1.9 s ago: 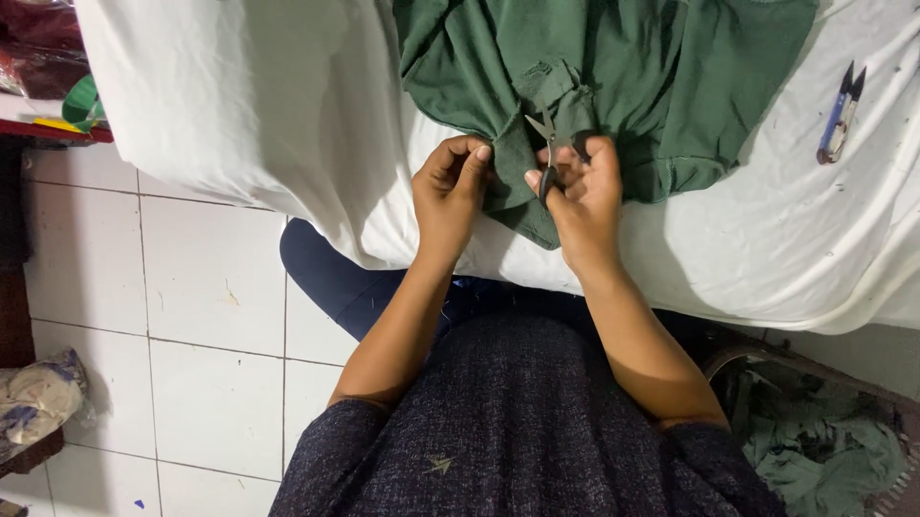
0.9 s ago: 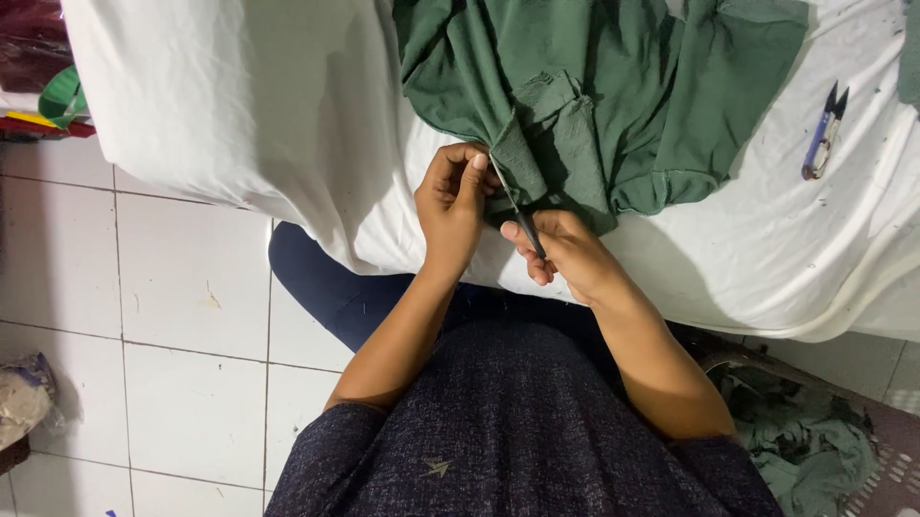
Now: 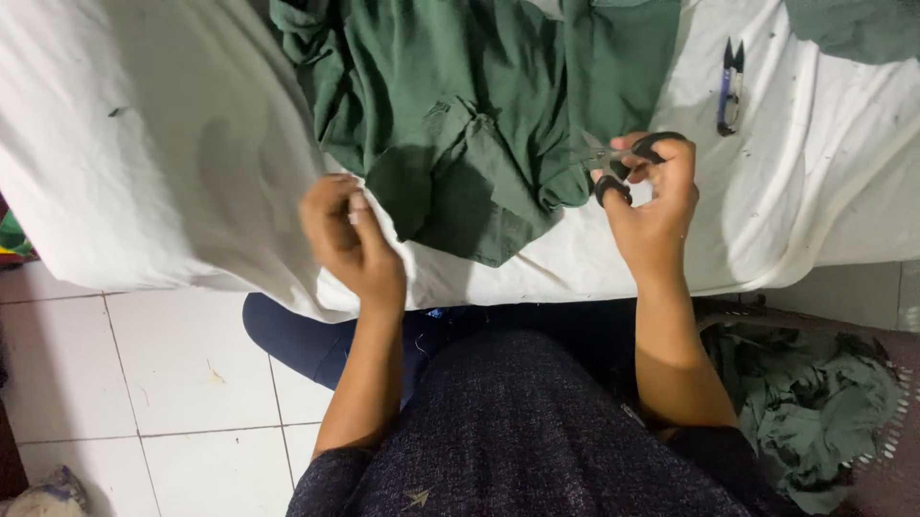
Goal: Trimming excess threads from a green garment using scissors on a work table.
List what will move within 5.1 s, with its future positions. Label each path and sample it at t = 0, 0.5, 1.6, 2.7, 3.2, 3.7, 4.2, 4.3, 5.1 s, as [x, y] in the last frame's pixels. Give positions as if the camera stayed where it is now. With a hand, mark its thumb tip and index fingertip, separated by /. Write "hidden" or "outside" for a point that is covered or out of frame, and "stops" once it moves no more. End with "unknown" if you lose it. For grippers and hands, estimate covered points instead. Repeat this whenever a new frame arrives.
green garment: [482, 108] [485, 102] [451, 46] [454, 127] stops
black-handled scissors: [615, 161] [638, 157] hidden [635, 210] [588, 216] [613, 218] [593, 226] [586, 229] [552, 245]
left hand: [356, 193]/[362, 187] [567, 216]/[559, 166] [290, 64]/[270, 28] [402, 178]/[383, 177] [553, 236]/[539, 214] [543, 238]/[539, 220] [515, 229]/[514, 219] [507, 228]/[508, 220] [500, 219]/[509, 217]

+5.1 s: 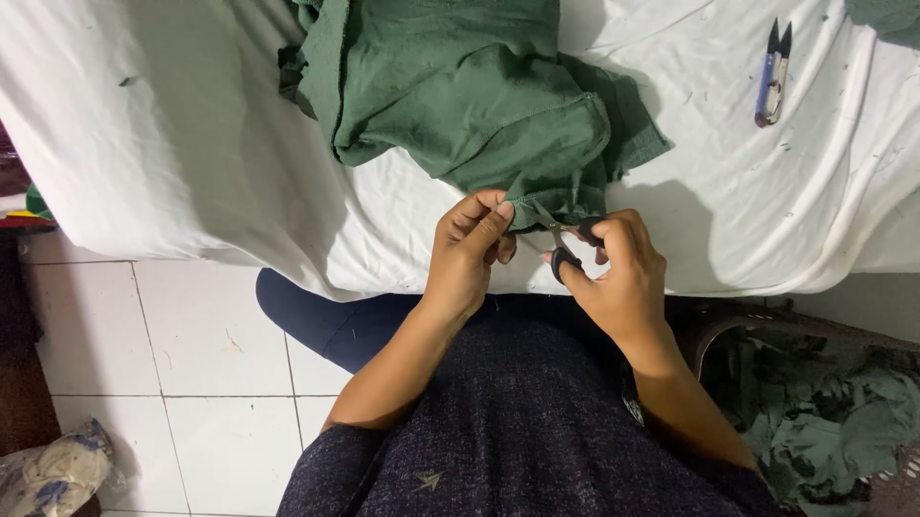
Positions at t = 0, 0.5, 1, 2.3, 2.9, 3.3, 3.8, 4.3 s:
green garment: [467, 101] [468, 101] [469, 101] [411, 36] [429, 88] [434, 90] [430, 87] [438, 74]
black-handled scissors: [562, 234] [566, 232] [576, 234] outside [497, 218] [538, 216] [485, 129] [658, 116]
left hand: [507, 204]/[517, 203] [514, 214]/[520, 211] [513, 213]/[520, 210] [325, 169]/[307, 142] [391, 209]/[406, 190] [390, 214]/[401, 189] [381, 226]/[398, 205] [367, 216]/[386, 194]
right hand: [565, 250]/[591, 243] [581, 232]/[597, 238] [576, 231]/[599, 241] [580, 2]/outside [475, 227]/[502, 203] [503, 219]/[531, 199] [483, 102]/[489, 93] [600, 107]/[644, 101]

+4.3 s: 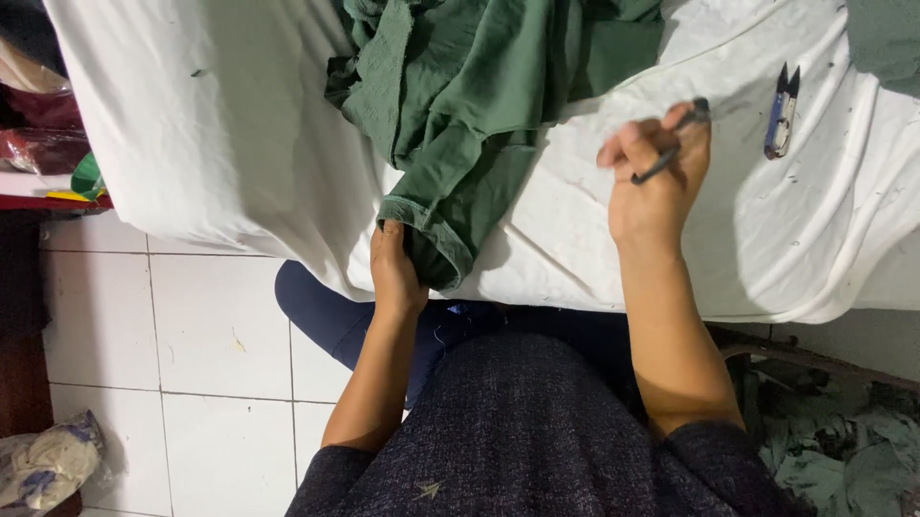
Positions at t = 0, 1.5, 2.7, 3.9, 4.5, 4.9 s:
green garment: [471, 89] [465, 106] [487, 122] stops
black-handled scissors: [676, 136] [588, 180] [631, 213] [567, 187] [575, 184] [599, 183]
left hand: [394, 215]/[412, 197] [379, 214]/[412, 216] [512, 203]/[509, 180] [512, 198]/[512, 197] [501, 211]/[507, 217] [509, 258]/[468, 219]
right hand: [622, 126]/[663, 123] [554, 170]/[605, 153] [586, 224]/[645, 161] [532, 200]/[575, 178] [539, 202]/[574, 184] [559, 199]/[595, 180]

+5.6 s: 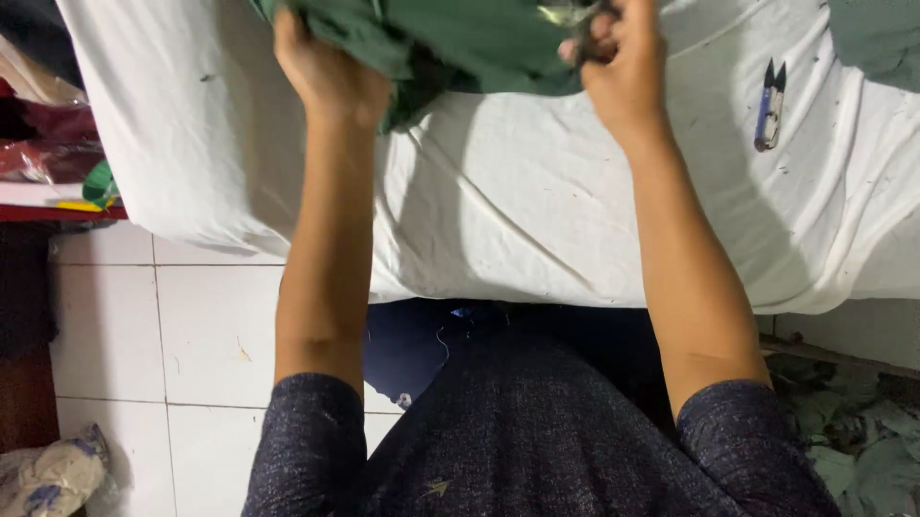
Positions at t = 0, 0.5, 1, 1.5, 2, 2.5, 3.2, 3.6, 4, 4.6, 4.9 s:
green garment: [446, 36] [478, 34] [512, 7] [512, 54] [506, 72] [505, 84] [513, 92] [513, 86] [501, 104] [476, 102] [482, 117]
black-handled scissors: [582, 26] [662, 40] [649, 42] [719, 108] [628, 142] [630, 157] [647, 172] [533, 252] [645, 187] [656, 184] [577, 193]
right hand: [563, 45]/outside [617, 74]/[680, 19] [633, 55]/[672, 33] [681, 120]/[718, 105] [596, 130]/[632, 127] [601, 152]/[637, 141] [614, 185]/[671, 165] [537, 252]/[535, 224] [613, 184]/[659, 168] [623, 181]/[662, 171] [540, 192]/[575, 180]

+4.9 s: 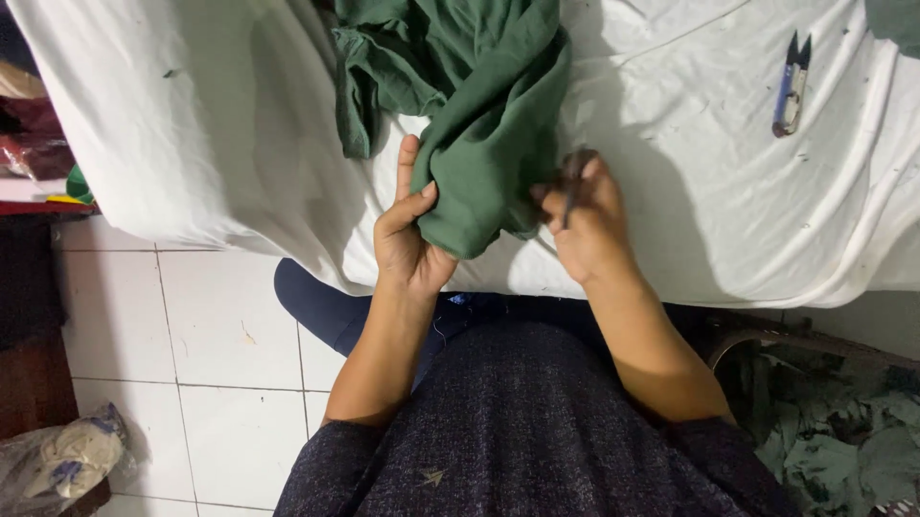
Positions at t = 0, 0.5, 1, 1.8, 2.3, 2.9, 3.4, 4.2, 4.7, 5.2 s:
green garment: [471, 103] [514, 116] [509, 113] [502, 122] stops
black-handled scissors: [574, 187] [752, 166] [670, 181] [592, 221] [581, 209] [575, 240] [599, 221] [629, 220] [582, 250] [579, 246]
left hand: [436, 188]/[414, 132] [428, 151]/[410, 101] [458, 195]/[438, 151] [532, 188]/[518, 164] [546, 222]/[526, 190] [540, 228]/[501, 199] [541, 229]/[506, 200] [537, 227]/[503, 196] [531, 220]/[493, 189] [531, 222]/[491, 191]
right hand: [533, 186]/[572, 173] [681, 171]/[714, 161] [632, 192]/[684, 171] [604, 238]/[625, 217] [560, 215]/[602, 197] [558, 225]/[596, 219] [583, 216]/[617, 209] [596, 218]/[641, 205] [584, 249]/[600, 256] [596, 255]/[601, 258]

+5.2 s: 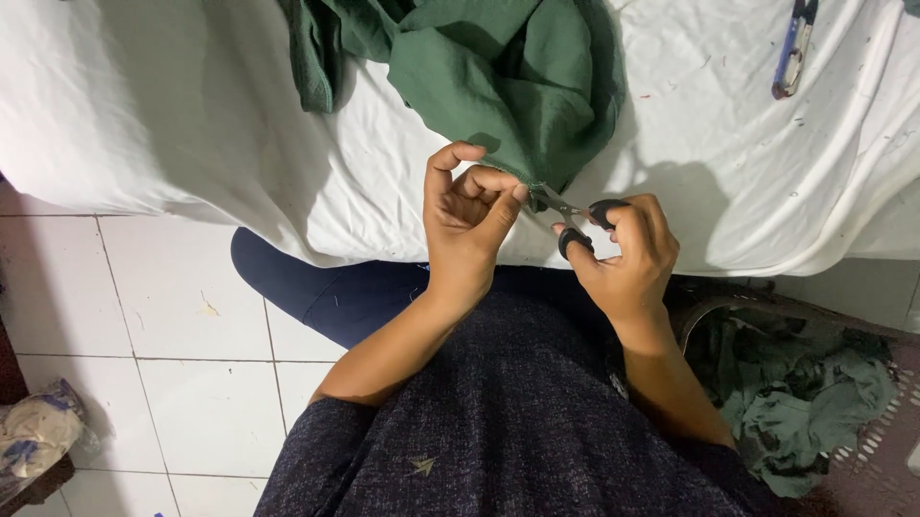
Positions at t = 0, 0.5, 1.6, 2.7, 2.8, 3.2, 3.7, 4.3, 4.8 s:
green garment: [486, 72] [486, 71] [484, 72] [471, 80] [471, 80] [448, 65] [445, 62] [427, 43] [399, 33]
black-handled scissors: [572, 215] [571, 209] [593, 226] [610, 169] [613, 169] [640, 121] [522, 125] [550, 52] outside
left hand: [522, 189]/[479, 154] [524, 191]/[483, 156] [502, 169]/[487, 142] [482, 125]/[499, 145] [474, 120]/[494, 138] [417, 172]/[405, 171] [483, 196]/[480, 160] [394, 177]/[399, 166] [230, 102]/[230, 86]
right hand: [589, 226]/[596, 230] [594, 216]/[601, 228] [547, 245]/[564, 225] [562, 167]/[605, 151] [562, 166]/[608, 149] [602, 118]/[651, 108] [497, 145]/[532, 117] [522, 97]/[560, 6] outside

